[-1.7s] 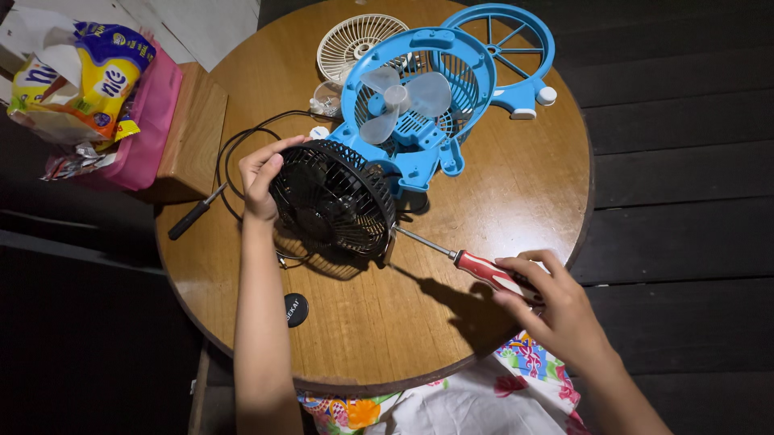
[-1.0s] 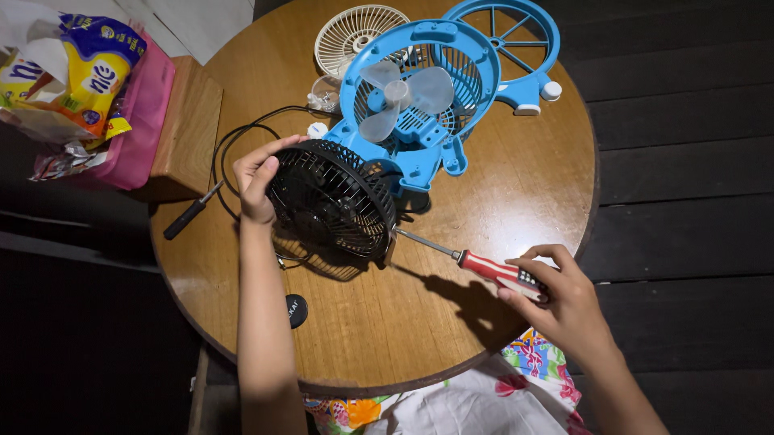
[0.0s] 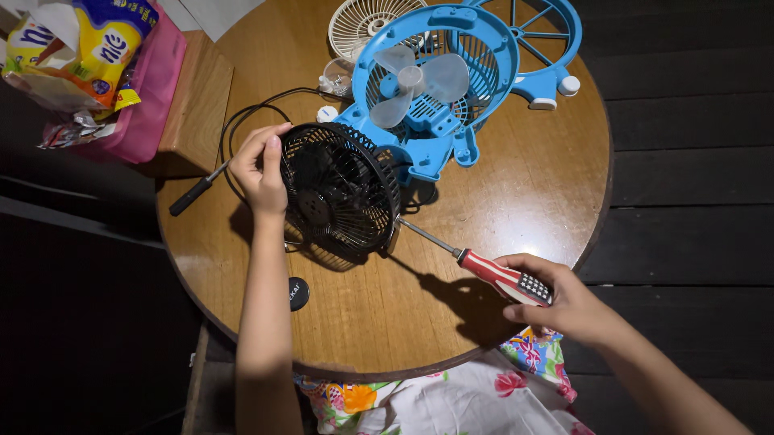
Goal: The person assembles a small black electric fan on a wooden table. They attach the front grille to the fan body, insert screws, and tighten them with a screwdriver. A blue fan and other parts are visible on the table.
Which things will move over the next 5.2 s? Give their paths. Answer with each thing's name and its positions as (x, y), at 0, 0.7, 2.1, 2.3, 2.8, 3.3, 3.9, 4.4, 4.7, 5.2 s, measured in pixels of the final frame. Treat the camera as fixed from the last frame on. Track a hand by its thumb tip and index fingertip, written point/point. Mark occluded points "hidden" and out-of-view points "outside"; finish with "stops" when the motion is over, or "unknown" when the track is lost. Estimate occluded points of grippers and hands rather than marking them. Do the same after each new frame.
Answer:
screwdriver with red and white flag-pattern handle: (479, 265) (478, 258) (477, 252) (478, 256) (479, 256) (480, 254) (469, 258) stops
left hand: (275, 137)/(285, 128) (277, 138)/(286, 128) (275, 147)/(285, 131) (279, 145)/(285, 125) (437, 307)/(403, 258) (486, 270)/(471, 229) (486, 272)/(476, 230) (488, 271)/(484, 239) (479, 281)/(472, 231) (482, 281)/(468, 233)
right hand: (508, 315)/(496, 272) (505, 295)/(506, 261) (533, 263)/(521, 255) (535, 258)/(512, 264) (526, 267)/(507, 285) (530, 251)/(499, 294) (527, 292)/(504, 272) (504, 309)/(506, 263) (513, 300)/(508, 254) (502, 304)/(496, 266)

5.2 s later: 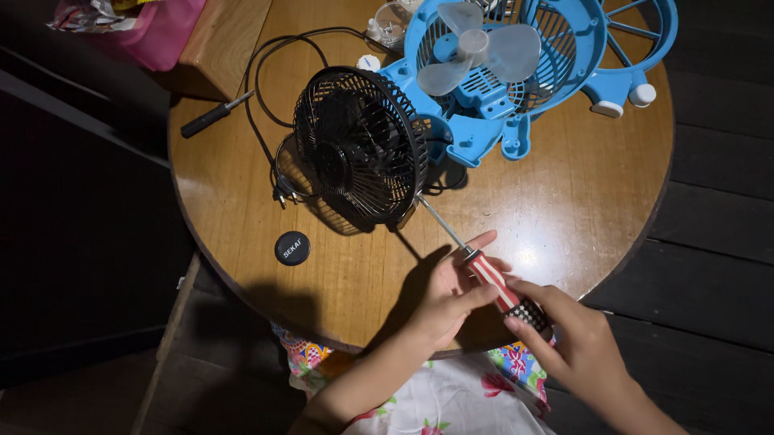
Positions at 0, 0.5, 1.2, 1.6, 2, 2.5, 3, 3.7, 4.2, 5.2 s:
screwdriver with red and white flag-pattern handle: (480, 266) (479, 266) (475, 266) (488, 255) (494, 250) (488, 258) (490, 258) (483, 255) (481, 246) (492, 248)
left hand: (494, 295)/(490, 238) (498, 292)/(492, 235) (430, 254)/(420, 211) (424, 251)/(419, 215) (425, 251)/(419, 216) (421, 252)/(423, 215) (408, 250)/(420, 217) (418, 246)/(419, 213) (404, 235)/(413, 224) (404, 231)/(415, 225)
right hand: (510, 324)/(514, 283) (501, 324)/(510, 272) (494, 326)/(505, 273) (528, 302)/(513, 274) (558, 267)/(519, 258) (505, 305)/(509, 253) (535, 266)/(497, 272) (503, 303)/(499, 255) (509, 286)/(489, 243) (518, 267)/(499, 245)

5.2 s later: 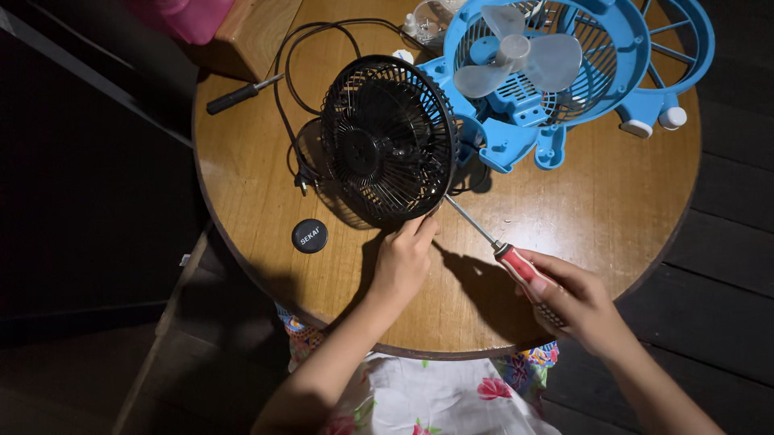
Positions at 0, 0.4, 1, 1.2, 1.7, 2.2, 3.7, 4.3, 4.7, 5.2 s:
small black electric fan: (388, 139) (389, 139) (388, 137) (388, 137) (387, 142) (383, 146) (384, 153) (407, 150) (424, 160) (425, 167)
screwdriver with red and white flag-pattern handle: (510, 257) (509, 252) (517, 246) (518, 247) (521, 286) (546, 239) (556, 237) stops
left hand: (420, 233)/(432, 228) (419, 235)/(432, 230) (418, 232)/(432, 224) (418, 231)/(430, 228) (419, 233)/(433, 222) (330, 207)/(315, 184) (306, 133)/(306, 116) (344, 196)/(321, 151) (367, 233)/(337, 187) (372, 259)/(347, 214)
right hand: (534, 279)/(514, 255) (524, 286)/(519, 240) (530, 272)/(519, 239) (535, 267)/(517, 243) (542, 314)/(528, 273) (554, 270)/(557, 239) (423, 212)/(439, 150) (472, 191)/(479, 146) (498, 178)/(487, 159) (508, 155)/(486, 157)

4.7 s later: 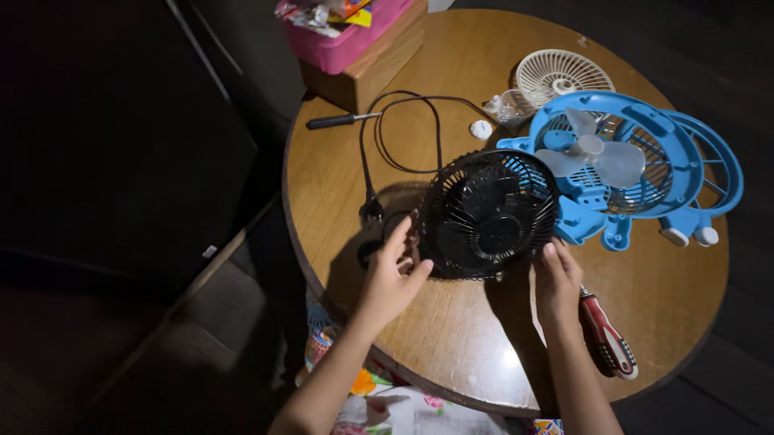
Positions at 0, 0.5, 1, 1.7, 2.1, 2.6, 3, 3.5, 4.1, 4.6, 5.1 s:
small black electric fan: (490, 215) (488, 221) (478, 227) (435, 196) (426, 187) (421, 202) (422, 214) (426, 223) (424, 227) stops
left hand: (429, 265)/(411, 218) (430, 289)/(415, 243) (408, 283)/(400, 249) (409, 295)/(383, 242) (422, 300)/(395, 248) (418, 317)/(395, 264) (427, 319)/(405, 263) (418, 304)/(413, 270) (428, 327)/(407, 274) (422, 331)/(402, 280) (415, 330)/(395, 282)
right hand: (550, 246)/(539, 228) (558, 229)/(536, 227) (511, 265)/(529, 234) (482, 205)/(490, 174) (470, 213)/(484, 181) (550, 166)/(544, 143) (528, 109)/(528, 105) (531, 109)/(534, 108) (525, 112)/(526, 113) (526, 114)/(530, 107) (524, 112)/(541, 97)

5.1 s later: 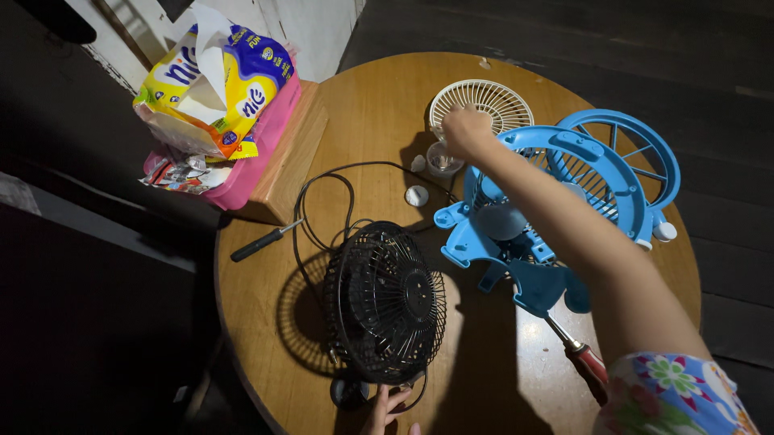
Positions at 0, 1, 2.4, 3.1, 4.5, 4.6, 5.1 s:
small black electric fan: (386, 303) (371, 301) (380, 312) (374, 323) (380, 320) (380, 321) (387, 330)
small metal screw: hidden (455, 251) (434, 399) (451, 392) (405, 393) stops
left hand: (417, 422)/(379, 373) (405, 424)/(369, 383) (406, 381)/(327, 332) (402, 401)/(314, 339) (405, 376)/(340, 343) (405, 377)/(338, 342) (390, 384)/(333, 319)
right hand: (444, 153)/(455, 133) (478, 247)/(478, 231) (443, 408)/(450, 399) (461, 400)/(467, 391) (412, 398)/(425, 408) (412, 398)/(423, 407) (415, 392)/(435, 414)

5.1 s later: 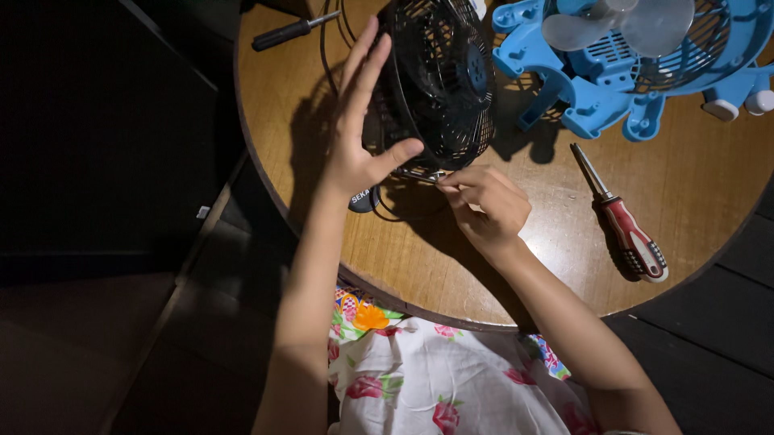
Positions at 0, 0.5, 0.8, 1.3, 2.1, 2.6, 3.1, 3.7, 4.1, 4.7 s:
small black electric fan: (433, 83) (432, 82) (432, 81) (428, 87) (428, 90) (437, 90) (448, 95) stops
screwdriver with red and white flag-pattern handle: (616, 210) (616, 210) (616, 210) (616, 210) (616, 210) (599, 217) (521, 266) stops
small metal screw: (438, 180) (437, 178) (437, 176) (439, 181) (441, 178) (461, 176) (468, 181) (459, 188) stops
left hand: (421, 152)/(375, 53) (427, 150)/(384, 57) (430, 155)/(383, 57) (435, 180)/(383, 73) (442, 178)/(388, 79) (458, 177)/(407, 83) (461, 181)/(417, 90) stops
right hand: (443, 181)/(460, 200) (445, 177)/(471, 208) (444, 178)/(469, 203) (444, 183)/(457, 182) (479, 188)/(486, 178) (607, 252)/(630, 227) (541, 302)/(556, 273) stops

